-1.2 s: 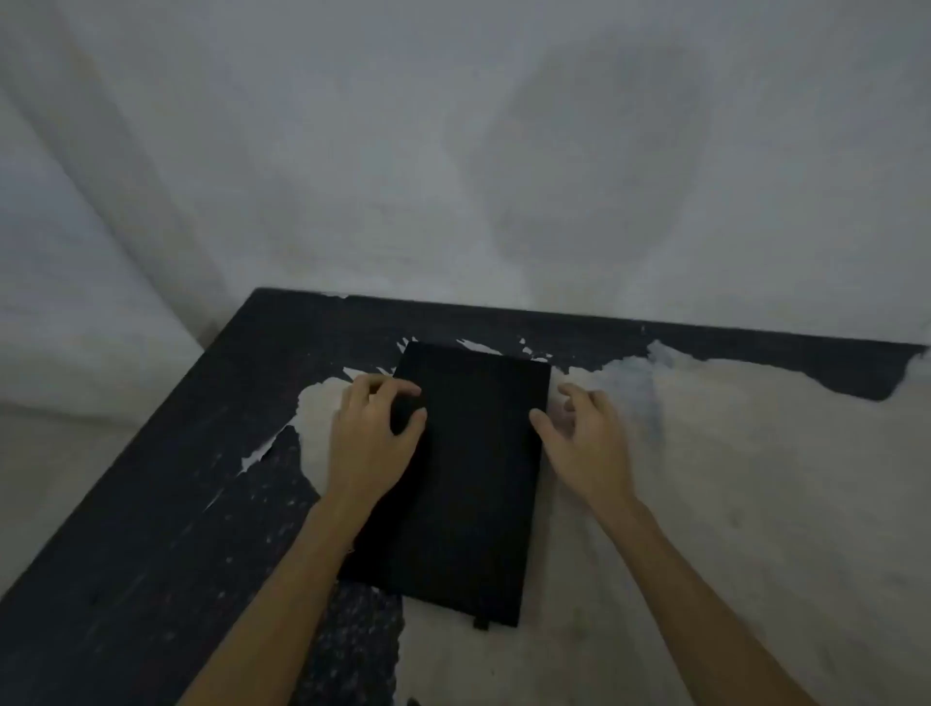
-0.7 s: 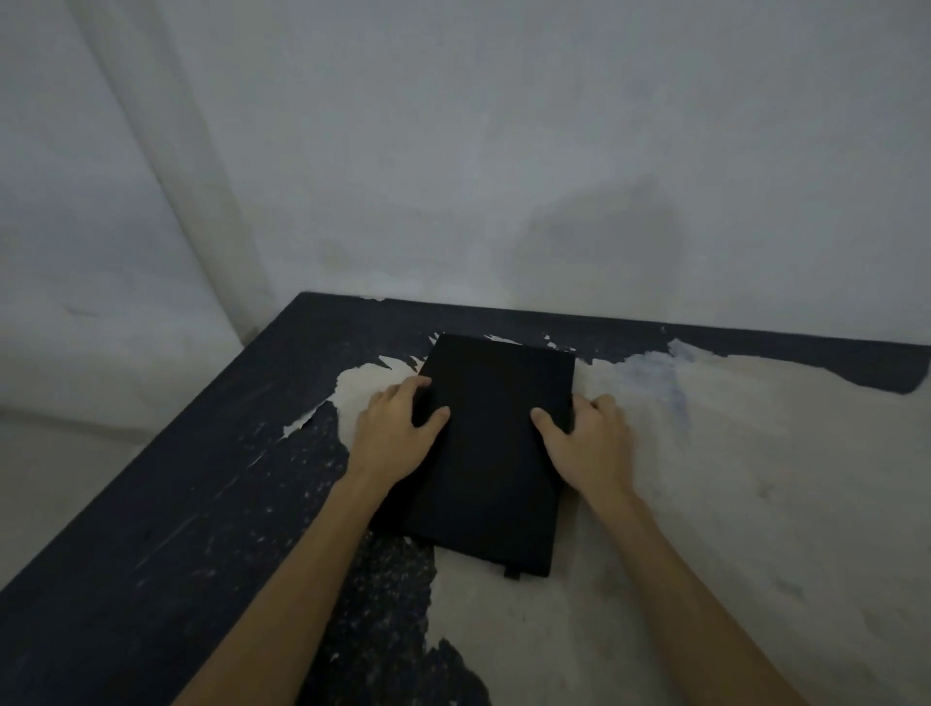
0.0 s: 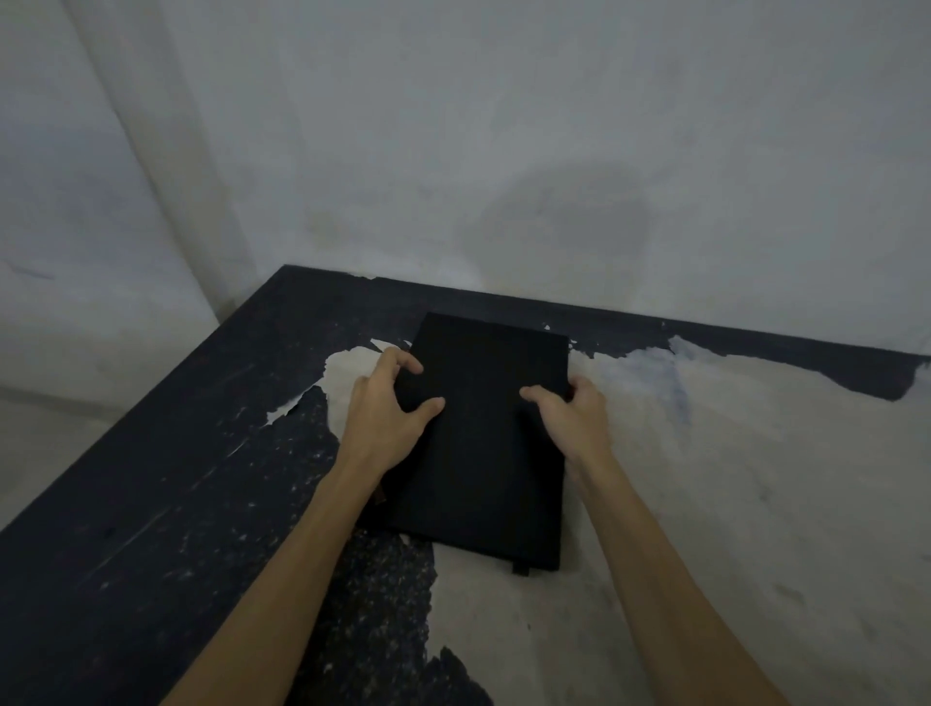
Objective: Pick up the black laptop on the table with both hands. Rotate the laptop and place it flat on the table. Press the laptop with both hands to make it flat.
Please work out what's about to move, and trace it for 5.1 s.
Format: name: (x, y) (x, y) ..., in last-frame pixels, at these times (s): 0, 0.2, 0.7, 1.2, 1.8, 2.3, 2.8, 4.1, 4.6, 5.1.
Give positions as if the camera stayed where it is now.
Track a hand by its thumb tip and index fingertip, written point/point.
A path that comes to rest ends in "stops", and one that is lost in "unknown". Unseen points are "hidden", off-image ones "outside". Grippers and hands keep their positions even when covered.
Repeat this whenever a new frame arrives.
black ThinkPad laptop: (482, 434) (480, 423) (516, 438) (590, 481) (623, 417) (610, 417) (603, 424) (610, 430) (610, 404) (614, 409)
left hand: (441, 400)/(419, 374) (437, 388)/(410, 368) (448, 367)/(435, 337) (533, 336)/(547, 332) (498, 319)/(523, 329) (500, 354)/(504, 351) (508, 377)/(495, 376) (574, 491)/(555, 415) (573, 454)/(551, 389) (540, 455)/(535, 435)
right hand: (521, 384)/(563, 374) (539, 371)/(575, 358) (573, 338)/(581, 317) (605, 346)/(583, 326) (727, 351)/(756, 342) (718, 392)/(726, 377) (705, 400)/(713, 389) (625, 497)/(646, 425) (616, 460)/(641, 399) (620, 465)/(639, 433)

